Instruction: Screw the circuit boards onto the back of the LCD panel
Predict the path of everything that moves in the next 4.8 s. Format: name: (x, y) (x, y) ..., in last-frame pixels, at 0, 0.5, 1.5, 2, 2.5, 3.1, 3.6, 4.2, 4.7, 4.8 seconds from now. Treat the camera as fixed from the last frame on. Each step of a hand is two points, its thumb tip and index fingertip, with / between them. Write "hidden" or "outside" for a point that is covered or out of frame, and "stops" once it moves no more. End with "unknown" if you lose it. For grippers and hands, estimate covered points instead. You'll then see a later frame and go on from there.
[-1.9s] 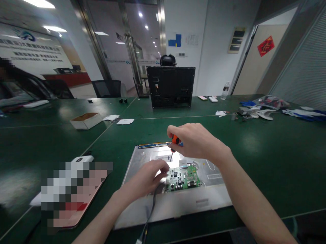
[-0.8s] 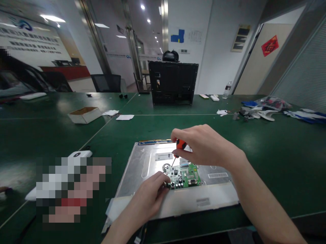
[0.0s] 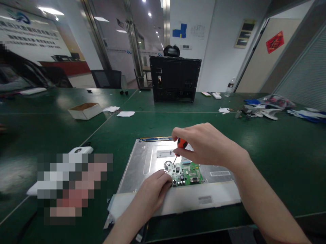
orange and black screwdriver: (181, 145) (181, 145) (178, 159) (175, 165) (174, 166) stops
right hand: (176, 150)/(175, 143) (176, 150)/(176, 143) (175, 165)/(173, 160) (175, 170)/(171, 166) (173, 171)/(170, 168) (172, 172)/(170, 168) (172, 172)/(170, 170) (171, 172)/(168, 166) stops

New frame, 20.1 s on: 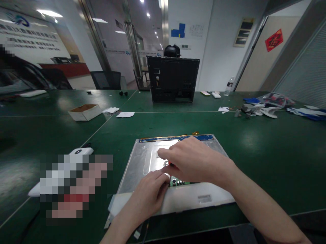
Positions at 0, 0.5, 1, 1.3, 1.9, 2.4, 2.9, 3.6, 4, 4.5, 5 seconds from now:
orange and black screwdriver: (169, 164) (168, 165) (168, 168) (168, 165) (168, 165) (167, 164) (166, 170) (167, 170) (168, 165) (168, 163) (166, 171)
right hand: (167, 166)/(166, 163) (167, 167)/(163, 163) (170, 172)/(165, 166) (166, 169)/(165, 164) (164, 170)/(166, 165) (157, 169)/(165, 162) (167, 176)/(161, 170) (169, 175)/(162, 168) (163, 168)/(164, 162) (161, 169)/(166, 162) (168, 176)/(159, 169)

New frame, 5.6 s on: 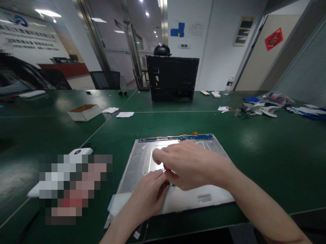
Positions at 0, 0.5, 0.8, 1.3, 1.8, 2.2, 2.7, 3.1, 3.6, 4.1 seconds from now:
right hand: (167, 173)/(160, 167) (162, 169)/(161, 162) (163, 173)/(161, 165) (167, 174)/(159, 169) (157, 170)/(165, 164) (161, 175)/(160, 165) (167, 172)/(162, 165) (164, 166)/(165, 162) (162, 168)/(167, 163) (161, 171)/(165, 162)

